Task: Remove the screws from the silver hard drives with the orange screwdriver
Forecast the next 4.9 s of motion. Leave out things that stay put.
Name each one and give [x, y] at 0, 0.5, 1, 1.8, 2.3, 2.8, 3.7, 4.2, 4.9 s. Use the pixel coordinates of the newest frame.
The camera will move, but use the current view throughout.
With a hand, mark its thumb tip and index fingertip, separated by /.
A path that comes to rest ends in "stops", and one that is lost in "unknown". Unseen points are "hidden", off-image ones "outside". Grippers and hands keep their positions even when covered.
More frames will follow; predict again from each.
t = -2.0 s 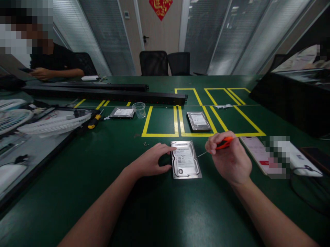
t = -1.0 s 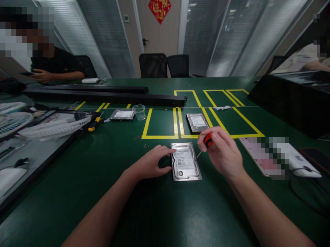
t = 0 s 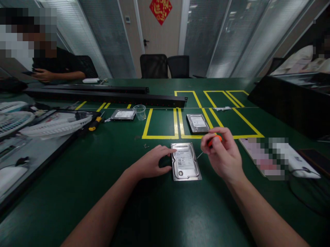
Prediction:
right hand: [216, 137]/[212, 134] [213, 139]/[216, 139] [213, 140]/[214, 139] [226, 135]/[208, 135] [222, 137]/[212, 136] [218, 138]/[214, 136] [218, 138]/[210, 140] [222, 137]/[207, 138] [214, 142]/[215, 140]

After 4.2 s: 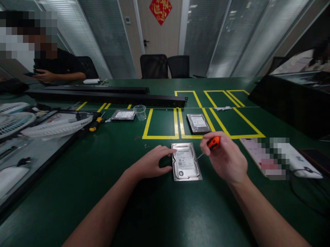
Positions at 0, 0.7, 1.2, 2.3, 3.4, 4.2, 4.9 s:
orange-handled screwdriver: [212, 144] [210, 146] [211, 146] [210, 146] [210, 145] [207, 161] [200, 171]
left hand: [171, 169]/[179, 152] [171, 168]/[179, 152] [170, 169]/[179, 152] [171, 168]/[179, 152] [171, 168]/[179, 152] [160, 153]/[163, 145] [149, 147]/[150, 149]
right hand: [222, 137]/[208, 138] [214, 142]/[215, 141] [218, 140]/[214, 141] [218, 140]/[213, 142] [213, 143]/[213, 142] [194, 171]/[191, 157] [193, 179]/[184, 162]

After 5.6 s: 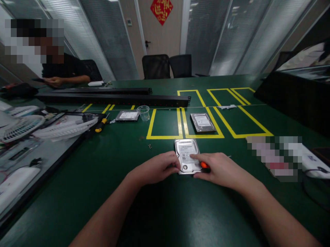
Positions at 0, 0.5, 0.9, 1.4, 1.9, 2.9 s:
orange-handled screwdriver: [205, 165] [205, 167] [205, 167] [206, 166] [239, 151] [199, 161]
left hand: [178, 171]/[180, 173] [179, 174]/[181, 176] [180, 174]/[180, 175] [179, 173]/[180, 174] [178, 180]/[185, 165] [179, 178]/[184, 167]
right hand: [198, 173]/[191, 156] [197, 174]/[190, 157] [198, 174]/[190, 157] [197, 175]/[190, 158] [255, 146]/[238, 151] [208, 154]/[197, 163]

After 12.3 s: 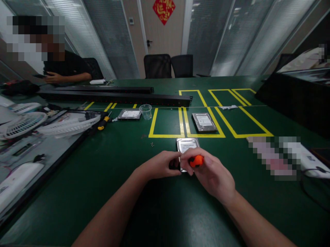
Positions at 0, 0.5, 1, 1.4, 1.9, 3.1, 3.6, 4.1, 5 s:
orange-handled screwdriver: [196, 161] [192, 162] [220, 148] [229, 151] [218, 156] [207, 166] [217, 162] [216, 163] [213, 166]
left hand: [182, 174]/[184, 168] [184, 174]/[185, 168] [169, 161]/[170, 153] [154, 149]/[153, 147] [154, 144]/[155, 147] [193, 173]/[195, 173] [200, 174]/[202, 175] stops
right hand: [202, 158]/[186, 161] [192, 166]/[188, 160] [220, 152]/[216, 144] [219, 149]/[222, 149] [207, 162]/[207, 153] [199, 174]/[192, 156] [206, 168]/[201, 154] [207, 169]/[204, 160] [204, 172]/[203, 166]

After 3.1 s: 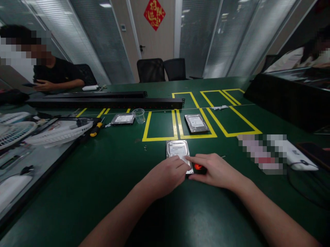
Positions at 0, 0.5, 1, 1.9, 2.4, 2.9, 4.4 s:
orange-handled screwdriver: [200, 167] [208, 162] [208, 163] [205, 166] [204, 166] [203, 167] [216, 148]
left hand: [186, 174]/[187, 174] [193, 175]/[195, 176] [192, 176]/[196, 176] [192, 176]/[195, 176] [193, 176]/[195, 176] [193, 176]/[195, 176] [167, 179]/[171, 149]
right hand: [192, 175]/[184, 158] [199, 168]/[194, 155] [199, 170]/[197, 161] [197, 173]/[196, 167] [196, 174]/[196, 168] [196, 173]/[196, 169] [225, 143]/[209, 147]

